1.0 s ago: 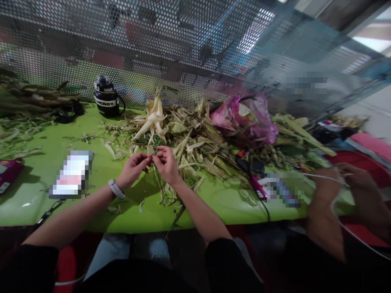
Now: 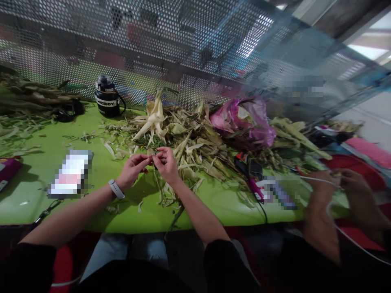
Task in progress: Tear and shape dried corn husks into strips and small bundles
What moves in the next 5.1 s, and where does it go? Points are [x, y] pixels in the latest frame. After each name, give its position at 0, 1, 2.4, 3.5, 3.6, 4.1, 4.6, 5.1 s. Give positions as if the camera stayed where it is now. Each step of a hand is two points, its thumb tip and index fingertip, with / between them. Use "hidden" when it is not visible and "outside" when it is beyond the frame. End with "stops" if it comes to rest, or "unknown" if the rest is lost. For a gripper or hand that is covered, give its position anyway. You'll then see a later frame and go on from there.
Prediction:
left hand: [152, 160]/[150, 160] [150, 159]/[149, 158] [151, 159]/[150, 161] [149, 159]/[149, 160] [150, 159]/[150, 161] [154, 166]/[153, 166] [152, 165]/[149, 167] [145, 149]/[145, 155]
right hand: [153, 157]/[157, 151] [153, 158]/[154, 154] [157, 157]/[156, 154] [153, 160]/[154, 159] [153, 159]/[155, 157] [154, 159]/[152, 153] [154, 158]/[151, 155] [156, 156]/[156, 150]

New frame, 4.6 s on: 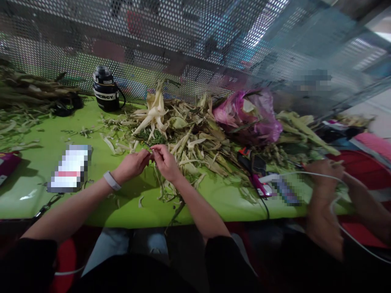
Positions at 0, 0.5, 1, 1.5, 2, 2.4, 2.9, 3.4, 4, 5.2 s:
narrow pale corn husk strip: [134, 148] [133, 151] [132, 153] [144, 151] [151, 154] [153, 154] [153, 154] [153, 154] [148, 150] [156, 149]
left hand: [152, 160]/[149, 162] [145, 143]/[145, 150] [133, 152]/[133, 145] [145, 151]/[142, 150] [149, 155]/[150, 152] [149, 155]/[150, 151] [149, 154]/[150, 152] [149, 153]/[149, 151] [145, 148]/[145, 148] [154, 159]/[155, 157]
right hand: [154, 153]/[151, 150] [156, 151]/[156, 145] [161, 146]/[163, 144] [155, 149]/[158, 146] [153, 151]/[155, 149] [154, 151]/[155, 150] [153, 151]/[157, 148] [153, 152]/[157, 147] [156, 160]/[150, 152] [155, 151]/[156, 152]

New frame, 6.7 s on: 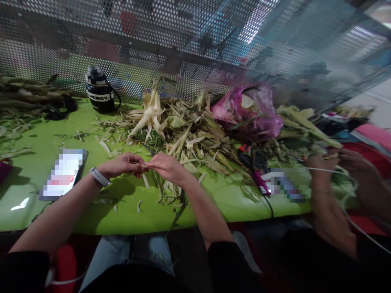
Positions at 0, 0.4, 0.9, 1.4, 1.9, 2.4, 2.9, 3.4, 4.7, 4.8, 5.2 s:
rolled corn husk piece: [144, 166] [144, 167] [148, 148] [146, 150] [141, 148] [139, 147] [132, 142] [116, 130] [137, 145] [137, 144] [148, 145]
narrow pale corn husk strip: [145, 176] [144, 175] [148, 144] [148, 142] [144, 139] [143, 138] [129, 132] [119, 119] [144, 139] [144, 137] [154, 141]
thin green twist tie: hidden hidden hidden hidden hidden hidden hidden hidden [148, 159] [140, 162] [148, 158]
left hand: [145, 170]/[146, 171] [145, 172]/[147, 164] [144, 158]/[143, 145] [150, 155]/[156, 155] [146, 154]/[149, 153] [143, 152]/[148, 151] [134, 144]/[136, 149] [126, 134]/[127, 140] [141, 149]/[141, 153] [140, 148]/[141, 151] [144, 152]/[144, 155]
right hand: [149, 167]/[142, 167] [151, 168]/[146, 170] [155, 152]/[152, 154] [152, 154]/[147, 155] [146, 158]/[140, 151] [145, 162]/[140, 155] [151, 157]/[148, 150] [150, 163]/[152, 162] [147, 160]/[152, 160] [142, 169]/[148, 166] [153, 159]/[148, 151]

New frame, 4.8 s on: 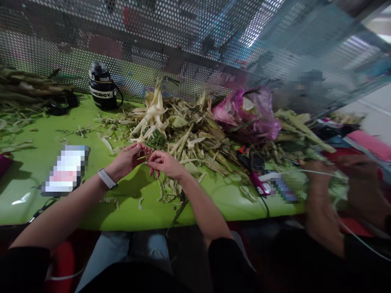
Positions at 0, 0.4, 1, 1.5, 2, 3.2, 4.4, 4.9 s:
rolled corn husk piece: [141, 142] [152, 142] [137, 137] [148, 150] [149, 150] [160, 163] [143, 143] [146, 148]
narrow pale corn husk strip: [147, 135] [158, 139] [146, 137] [154, 144] [157, 147] [169, 171] [149, 141] [149, 151]
thin green twist tie: [143, 160] [151, 156] [150, 151] [152, 155] [157, 146] [157, 158] [149, 148] [150, 153]
left hand: [142, 145]/[144, 149] [148, 149]/[148, 152] [139, 143]/[139, 148] [151, 156]/[149, 160] [150, 153]/[148, 159] [152, 167]/[153, 176] [140, 149]/[140, 154] [137, 154]/[139, 158]
right hand: [145, 166]/[150, 164] [155, 157]/[150, 149] [158, 157]/[159, 160] [155, 154]/[157, 157] [166, 144]/[166, 148] [151, 157]/[154, 159] [148, 159]/[151, 165] [155, 158]/[155, 162]

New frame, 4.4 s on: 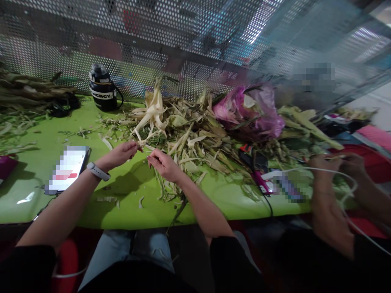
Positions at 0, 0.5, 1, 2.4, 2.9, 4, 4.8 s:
rolled corn husk piece: [142, 142] [146, 148] [157, 176] [145, 143] [146, 147] [166, 175] [145, 145]
narrow pale corn husk strip: [148, 141] [149, 151] [160, 186] [151, 144] [153, 152] [170, 188] [152, 150]
thin green twist tie: [148, 147] [149, 153] [160, 164] [148, 150] [145, 156] [164, 164] [143, 155]
left hand: [140, 149]/[140, 154] [138, 153]/[140, 158] [149, 177]/[151, 183] [143, 149]/[140, 155] [137, 156]/[141, 154] [155, 175]/[161, 177] [138, 148]/[140, 150]
right hand: [147, 158]/[151, 164] [154, 158]/[155, 162] [163, 152]/[166, 154] [151, 155]/[152, 152] [148, 162]/[149, 166] [162, 156]/[164, 158] [145, 161]/[146, 165]

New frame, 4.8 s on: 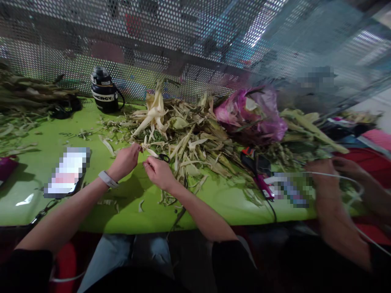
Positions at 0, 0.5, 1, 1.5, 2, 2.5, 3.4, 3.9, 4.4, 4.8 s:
rolled corn husk piece: [145, 147] [160, 171] [155, 153] [146, 141] [147, 147] [146, 150] [151, 153] [151, 157] stops
narrow pale corn husk strip: [152, 152] [162, 182] [160, 162] [149, 136] [152, 147] [149, 152] [149, 150] [147, 154] [149, 167] [150, 164]
thin green twist tie: [144, 157] [161, 162] [153, 151] [150, 152] [147, 153] [150, 153] [153, 155] stops
left hand: [138, 150]/[140, 152] [146, 169]/[156, 171] [147, 157]/[152, 157] [142, 145]/[144, 148] [144, 155]/[147, 152] [144, 157]/[143, 151] [147, 159]/[148, 153] [149, 165]/[153, 160] [152, 167]/[152, 168] [154, 173]/[155, 175]
right hand: [146, 163]/[147, 168] [164, 156]/[165, 161] [155, 161]/[156, 163] [148, 157]/[151, 151] [147, 156]/[151, 163] [152, 154]/[155, 161] [155, 154]/[157, 159] [155, 153]/[155, 155] [152, 155]/[153, 158] [150, 156]/[152, 160]

